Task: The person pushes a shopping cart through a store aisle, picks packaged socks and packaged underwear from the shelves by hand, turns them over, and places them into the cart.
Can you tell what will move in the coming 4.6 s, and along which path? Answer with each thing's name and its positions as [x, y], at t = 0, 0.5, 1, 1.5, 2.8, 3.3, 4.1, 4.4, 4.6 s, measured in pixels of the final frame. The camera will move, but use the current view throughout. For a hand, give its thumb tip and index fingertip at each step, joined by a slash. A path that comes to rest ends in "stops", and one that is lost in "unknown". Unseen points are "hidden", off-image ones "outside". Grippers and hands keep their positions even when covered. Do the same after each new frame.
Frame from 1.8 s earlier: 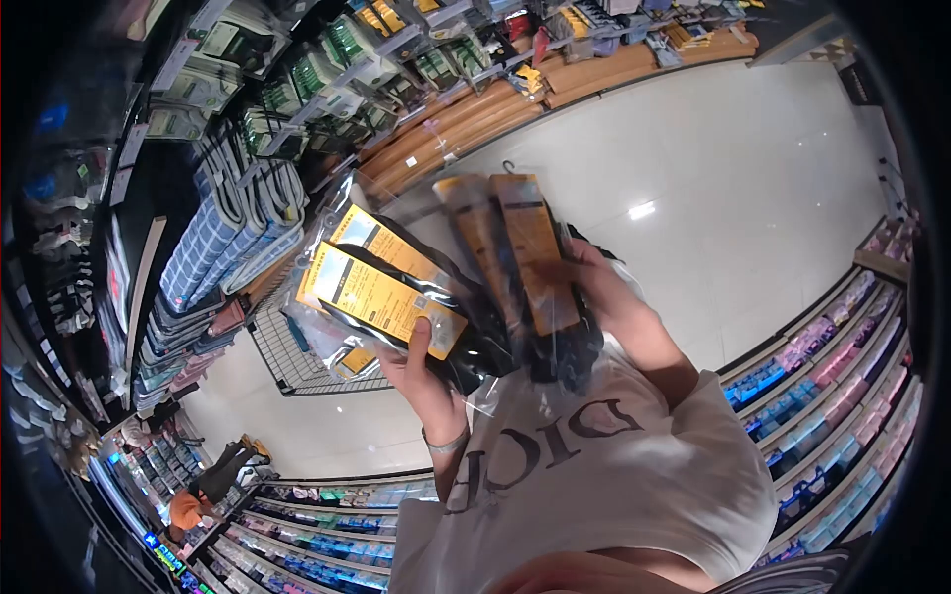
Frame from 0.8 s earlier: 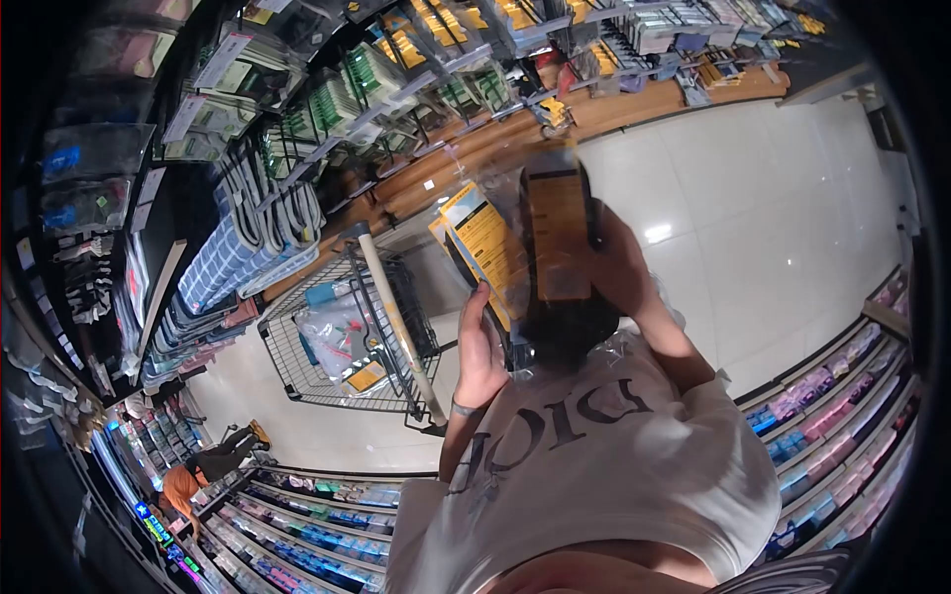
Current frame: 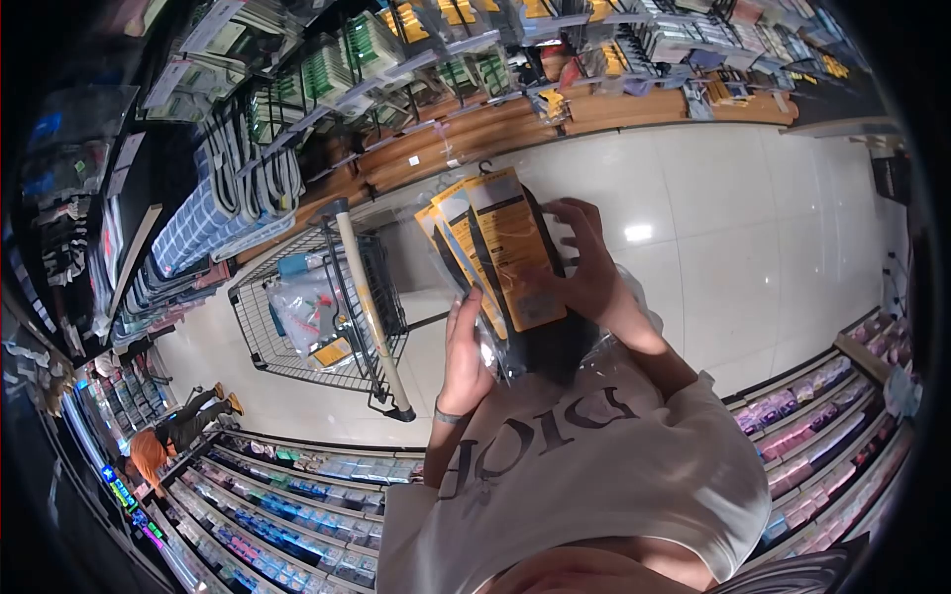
wire shopping cart: [318, 312] [318, 312] [318, 312] [318, 312] [318, 312] [309, 310] [325, 292] [336, 303] [345, 306]
bunch of black sock packs with yellow labels: [508, 270] [491, 280] [427, 284] [336, 299] [289, 354] [366, 312] stops
left hand: [469, 294]/[485, 278] [468, 316]/[480, 290] [445, 324]/[446, 296] [356, 321]/[362, 304] [310, 350]/[302, 357] [390, 298]/[391, 299] [411, 278]/[411, 284] [413, 281]/[405, 291] [420, 275]/[405, 289]
right hand: [529, 268]/[550, 208] [507, 298]/[536, 208] [446, 306]/[454, 204] [341, 302]/[322, 234] [303, 319]/[291, 316] [390, 292]/[385, 290] [406, 276]/[402, 274] [414, 274]/[414, 269] [419, 277]/[417, 269]

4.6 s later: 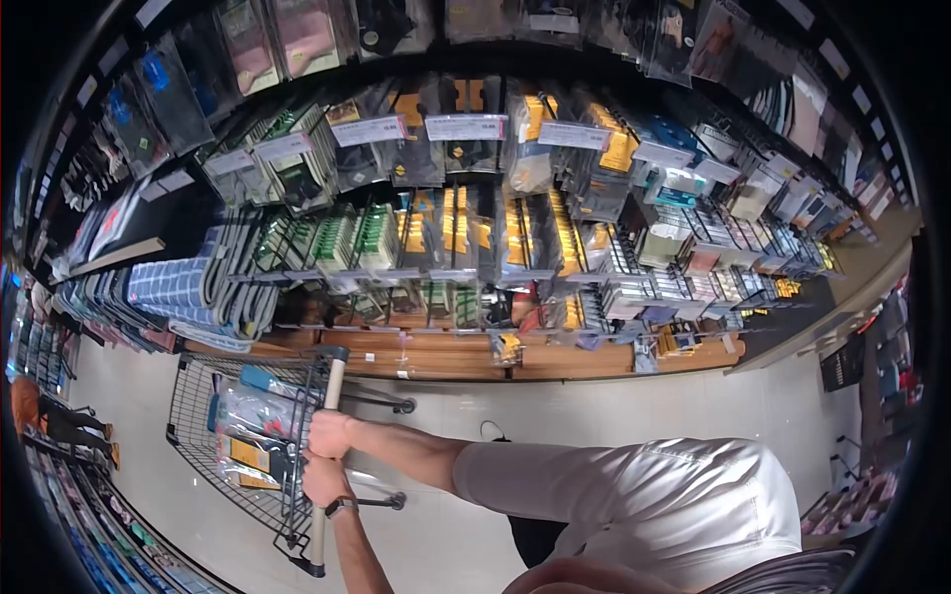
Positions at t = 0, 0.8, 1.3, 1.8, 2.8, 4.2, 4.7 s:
wire shopping cart: [256, 445] [321, 440] [398, 455] [499, 463] [640, 437] [684, 398] [706, 376]
left hand: [331, 454]/[313, 458] [412, 470]/[389, 471] [501, 470]/[490, 474] [609, 462]/[605, 469] [737, 417]/[734, 423] [764, 396]/[752, 398] [773, 195]/[757, 172]
right hand: [329, 454]/[330, 447] [410, 463]/[413, 460] [507, 464]/[507, 460] [615, 458]/[611, 451] [728, 415]/[727, 409] [807, 300]/[805, 300] [787, 201]/[785, 173]

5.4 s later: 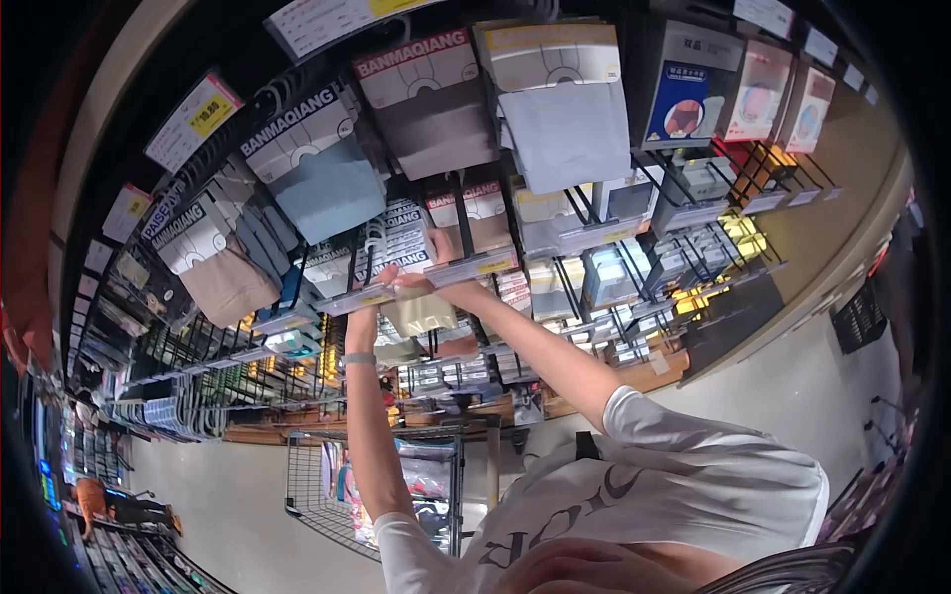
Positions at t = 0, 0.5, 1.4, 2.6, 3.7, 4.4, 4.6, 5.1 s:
bunch of BANMAQIANG underwear on hanger cards: [409, 275] [407, 350] [518, 391] [586, 523] outside outside [488, 580] [519, 532]
left hand: [390, 272]/[388, 271] [390, 344]/[366, 321] [461, 444]/[477, 410] outside/[550, 573] outside outside outside outside/[466, 583]
right hand: [398, 286]/[424, 233] [406, 362]/[422, 295] [518, 359]/[499, 350] [620, 538]/[547, 515] outside outside outside/[438, 589] [511, 494]/[495, 512]

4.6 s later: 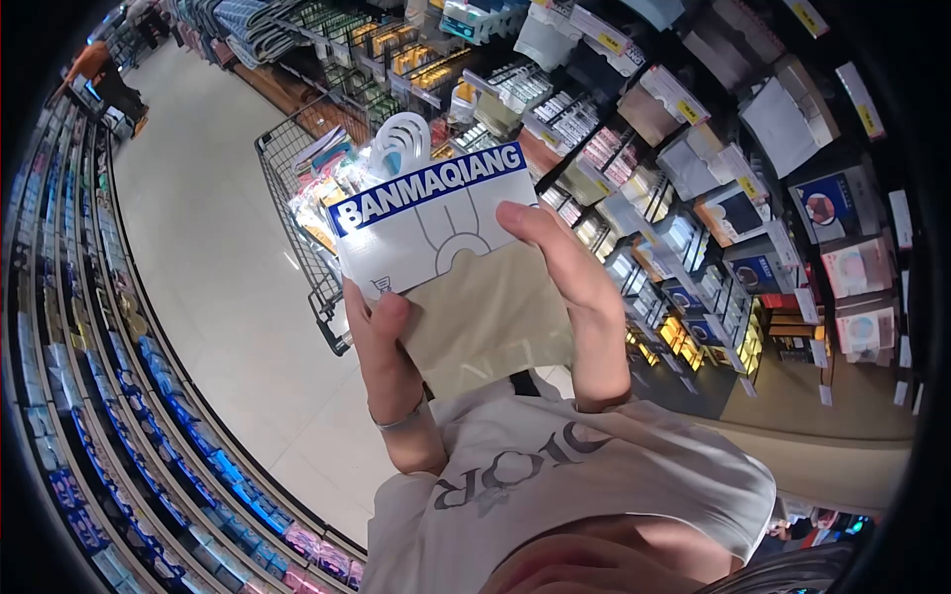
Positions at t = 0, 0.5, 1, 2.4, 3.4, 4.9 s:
bunch of BANMAQIANG underwear on hanger cards: [453, 264] [484, 278] [468, 281] [482, 271] [452, 271] [491, 283]
left hand: [361, 282]/[384, 232] [431, 271]/[424, 252] [403, 277]/[407, 264] [454, 256]/[438, 251] [402, 275]/[402, 271] [434, 260]/[441, 255]
right hand: [502, 206]/[467, 185] [542, 226]/[508, 229] [554, 233]/[526, 237] [536, 230]/[524, 222] [583, 212]/[558, 222] [528, 226]/[509, 202]

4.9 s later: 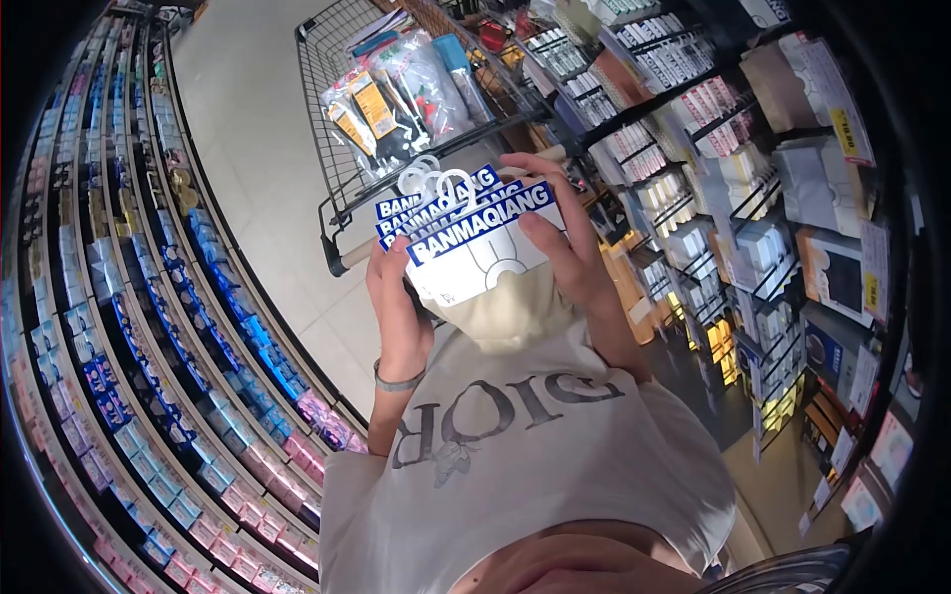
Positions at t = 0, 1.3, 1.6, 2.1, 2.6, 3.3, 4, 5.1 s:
wire shopping cart: [413, 111] [413, 111] [413, 111] [413, 111] [398, 107] [415, 109] [435, 194] [494, 295]
bunch of BANMAQIANG underwear on hanger cards: [483, 260] [437, 123] [456, 134] [461, 120] stops
left hand: [391, 238]/[413, 222] [389, 78]/[384, 86] [427, 92]/[397, 99] [386, 126]/[386, 121] [469, 219]/[462, 220] [469, 235]/[457, 239] [497, 328]/[485, 318] [546, 411]/[539, 404]
right hand: [525, 219]/[512, 171] [420, 62]/[425, 67] [452, 90]/[458, 92] [454, 140]/[451, 136] [475, 212]/[468, 198] [482, 242]/[481, 225] [502, 333]/[504, 324] [552, 408]/[556, 402]

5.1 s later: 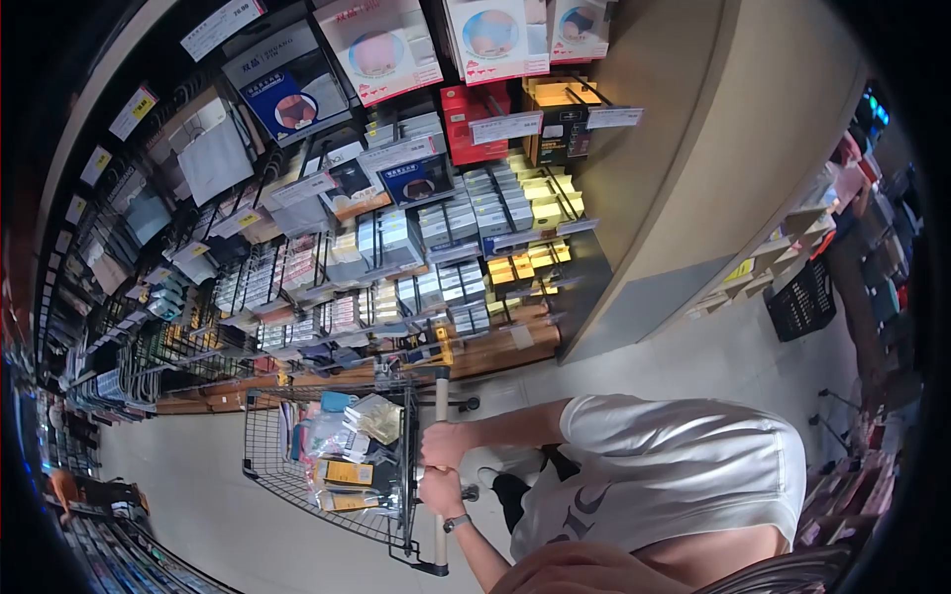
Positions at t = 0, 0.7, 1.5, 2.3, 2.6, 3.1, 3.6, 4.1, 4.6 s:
wire shopping cart: [346, 460] [327, 467] [319, 381] stops
stack of gray and blue SHUANGPIN underwear boxes: [410, 163] [410, 163] [409, 149] [411, 159] [419, 161] [423, 178] [422, 197] [424, 212] [419, 209]
left hand: [442, 469]/[438, 472] [431, 473]/[408, 463] [411, 167]/[368, 131] [376, 155]/[390, 156] [374, 154]/[386, 153] [374, 165]/[381, 161] [383, 181]/[388, 174] [388, 199]/[385, 190] [396, 206]/[371, 193]
right hand: [444, 463]/[441, 457] [448, 475]/[432, 445] [405, 158]/[446, 105] [412, 148]/[445, 107] [422, 145]/[453, 108] [434, 146]/[451, 111] [425, 183]/[451, 140] [435, 195]/[455, 143] [438, 210]/[454, 150]

